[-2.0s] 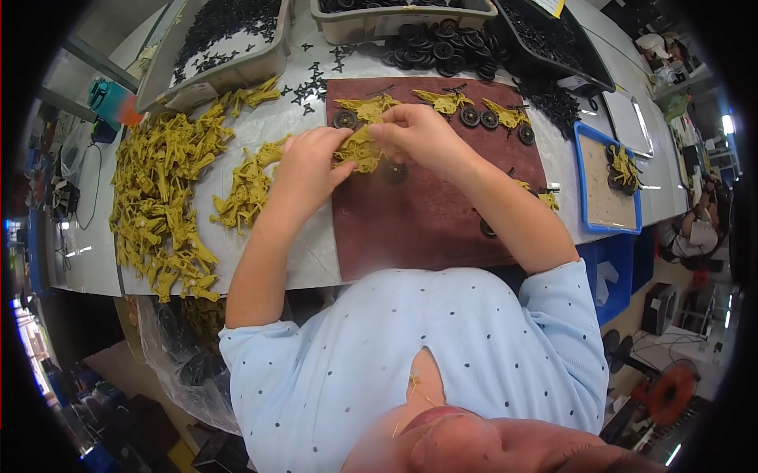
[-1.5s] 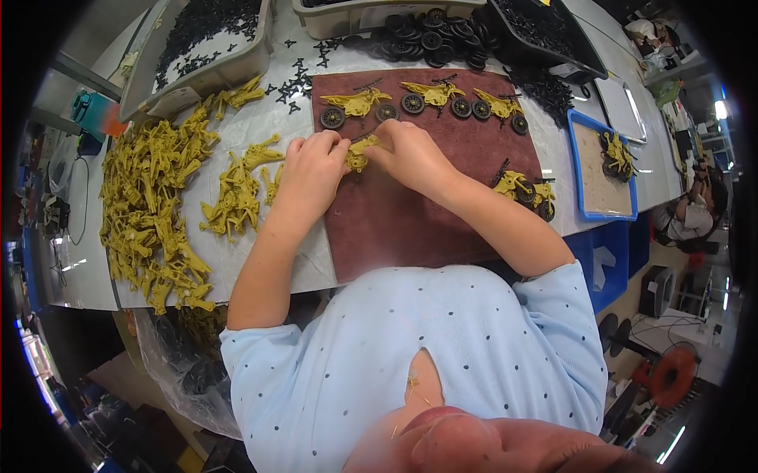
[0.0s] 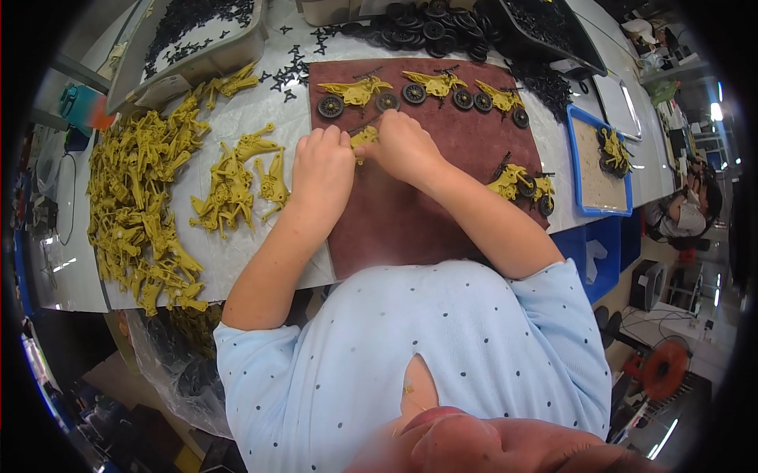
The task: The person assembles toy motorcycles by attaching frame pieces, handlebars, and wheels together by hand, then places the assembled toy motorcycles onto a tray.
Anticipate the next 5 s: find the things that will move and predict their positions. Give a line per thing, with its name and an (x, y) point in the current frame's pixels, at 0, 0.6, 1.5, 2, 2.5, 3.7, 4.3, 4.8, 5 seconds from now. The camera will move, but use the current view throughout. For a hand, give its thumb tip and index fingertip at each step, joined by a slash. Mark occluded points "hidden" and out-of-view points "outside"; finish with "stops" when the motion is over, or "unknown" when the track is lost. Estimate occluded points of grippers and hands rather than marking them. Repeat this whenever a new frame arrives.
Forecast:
yellow toy motorcycle with black wheels: (364, 142) (365, 162) (408, 150) (411, 155) (405, 166) (423, 180) (425, 185) (429, 188) (425, 179)
yellow plastic motorcycle frame half: (362, 140) (361, 155) (395, 145) (390, 154) (385, 169) (403, 182) (402, 189) (405, 186) (405, 178)
left hand: (344, 150)/(344, 142) (359, 169)/(361, 142) (374, 170)/(385, 146) (375, 157)/(371, 138) (375, 173)/(378, 150) (396, 199)/(394, 175) (394, 203)/(393, 186) (393, 200)/(401, 174) (389, 196)/(398, 170)
right hand: (357, 155)/(388, 129) (379, 157)/(372, 145) (407, 141)/(405, 123) (407, 157)/(403, 138) (407, 175)/(403, 147) (414, 199)/(416, 153) (412, 193)/(410, 171) (418, 191)/(411, 163) (439, 177)/(436, 129)

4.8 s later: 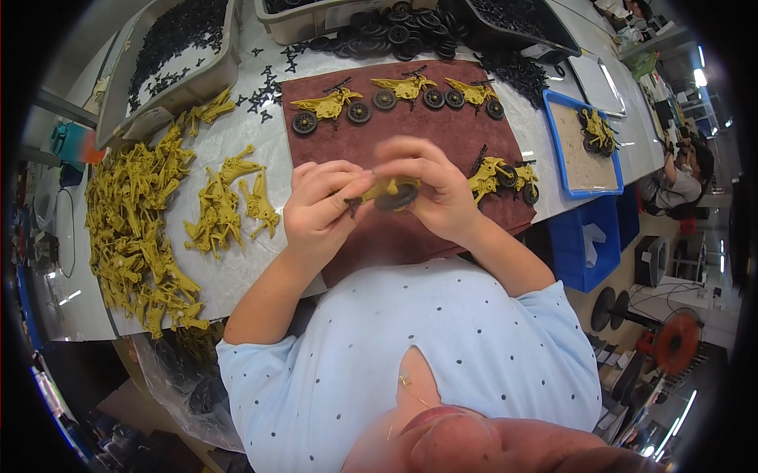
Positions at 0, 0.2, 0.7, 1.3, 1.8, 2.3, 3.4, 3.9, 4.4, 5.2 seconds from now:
yellow toy motorcycle with black wheels: (381, 192) (379, 183) (382, 179) (387, 181) (388, 182) (393, 181) (392, 204) (389, 205) (387, 205) (394, 212)
yellow plastic motorcycle frame half: (379, 190) (378, 183) (380, 180) (384, 185) (387, 181) (391, 182) (393, 204) (385, 206) (384, 206) (390, 216)
left hand: (370, 206)/(373, 180) (366, 201)/(370, 176) (382, 223)/(356, 131) (369, 197)/(365, 169) (377, 201)/(375, 178) (376, 211)/(376, 197) (367, 209)/(370, 198) (379, 212)/(383, 212) (391, 218)/(392, 218) (381, 220)/(388, 194)
right hand: (393, 194)/(381, 168) (411, 178)/(404, 131) (410, 171)/(399, 152) (407, 202)/(407, 160) (401, 207)/(409, 169) (415, 200)/(425, 189) (386, 216)/(385, 189) (428, 167)/(395, 184) (421, 179)/(392, 182) (414, 223)/(417, 188)

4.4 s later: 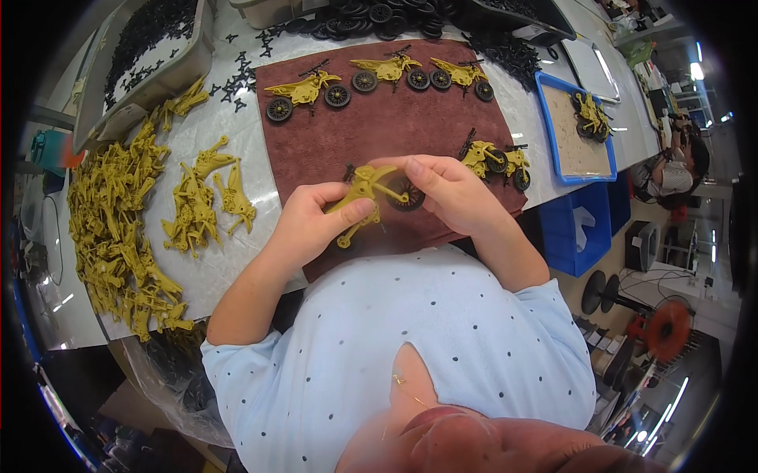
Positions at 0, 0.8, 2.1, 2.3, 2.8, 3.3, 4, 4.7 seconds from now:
yellow toy motorcycle with black wheels: (367, 195) (374, 204) (368, 200) (362, 194) (361, 198) (363, 179) (375, 188) (383, 180)
yellow plastic motorcycle frame half: (364, 196) (370, 209) (364, 204) (360, 198) (363, 197) (362, 181) (374, 189) (381, 180)
left hand: (371, 209)/(374, 209) (361, 212)/(367, 184) (373, 227)/(364, 207) (365, 220)/(357, 208) (351, 206)/(352, 187) (340, 195)/(343, 160) (344, 191)/(341, 175) (340, 195)/(336, 153)
right hand: (403, 167)/(372, 170) (396, 216)/(397, 178) (387, 220)/(394, 185) (385, 217)/(386, 184) (373, 209)/(361, 184) (387, 170)/(379, 153) (399, 167)/(391, 164) (405, 153)/(386, 174)

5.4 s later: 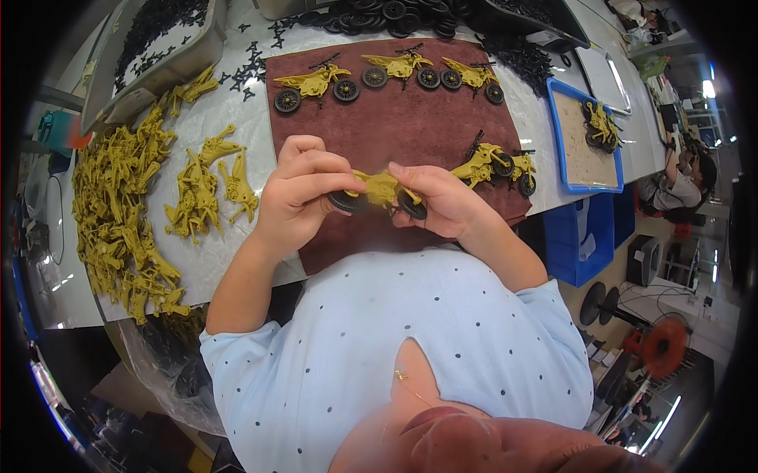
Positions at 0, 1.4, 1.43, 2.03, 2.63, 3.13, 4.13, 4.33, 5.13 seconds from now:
yellow toy motorcycle with black wheels: (380, 190) (392, 191) (392, 191) (399, 184) (388, 162) (388, 166) (377, 165) (373, 165) (378, 159)
yellow plastic motorcycle frame half: (380, 190) (390, 191) (390, 191) (396, 184) (387, 161) (388, 165) (376, 163) (372, 164) (377, 157)
left hand: (349, 210)/(359, 183) (371, 204)/(377, 187) (371, 204)/(377, 188) (369, 205)/(381, 180) (371, 200)/(360, 183) (367, 199)/(368, 186) (357, 180)/(354, 176) (357, 180)/(350, 174) (358, 185)/(357, 181)
right hand: (394, 164)/(387, 188) (399, 166)/(390, 191) (399, 167)/(390, 192) (421, 153)/(394, 178) (413, 179)/(409, 154) (402, 180)/(391, 165) (398, 165)/(376, 179) (399, 159)/(372, 179) (398, 163)/(380, 172)

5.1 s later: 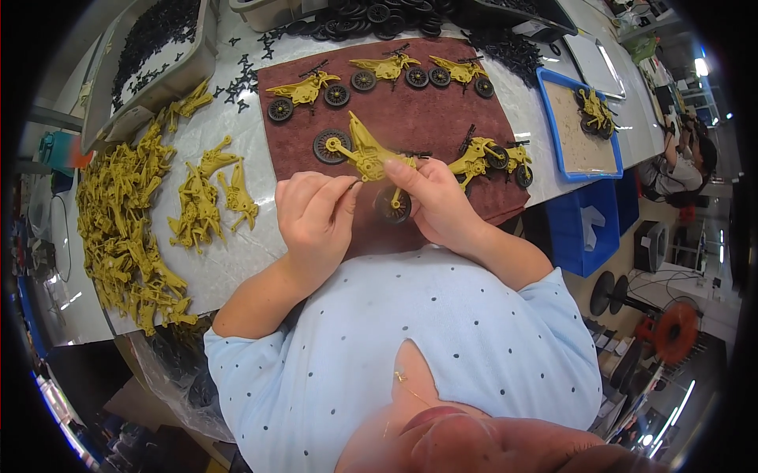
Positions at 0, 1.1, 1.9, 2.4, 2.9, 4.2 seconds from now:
yellow toy motorcycle with black wheels: (371, 160) (388, 180) (422, 178) stops
yellow plastic motorcycle frame half: (370, 158) (387, 182) (421, 176) stops
yellow plastic motorcycle frame half: (238, 196) (238, 196) (282, 187) (292, 101) (303, 83) (308, 91)
left hand: (353, 186)/(351, 183) (365, 195)/(356, 168) (270, 150)/(269, 145) (280, 117)/(268, 89) (294, 97)/(293, 71) (300, 105)/(298, 84)
right hand: (390, 162)/(374, 173) (409, 179)/(404, 153) (374, 142)/(366, 115) (316, 101)/(315, 95) (316, 81)/(309, 58) (321, 96)/(318, 71)

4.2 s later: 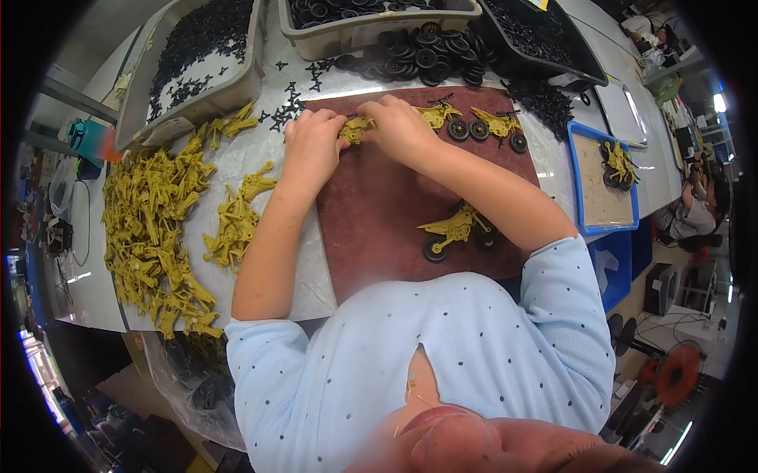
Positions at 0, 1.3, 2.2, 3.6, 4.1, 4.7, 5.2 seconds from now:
yellow toy motorcycle with black wheels: (355, 130) (397, 148) (444, 166) (456, 201) (457, 217) (470, 227) (453, 189)
yellow plastic motorcycle frame half: (354, 131) (402, 150) (451, 172) (460, 207) (460, 219) (471, 229) (458, 190)
left hand: (344, 142)/(344, 120) (388, 158)/(392, 138) (431, 184)/(421, 142) (438, 227)/(441, 185) (439, 232)/(446, 207) (426, 244)/(450, 217) (415, 226)/(431, 197)
right hand: (365, 136)/(364, 110) (415, 147)/(406, 136) (453, 183)/(453, 145) (443, 224)/(456, 180) (439, 229)/(455, 195) (456, 251)/(467, 206) (441, 249)/(489, 221)

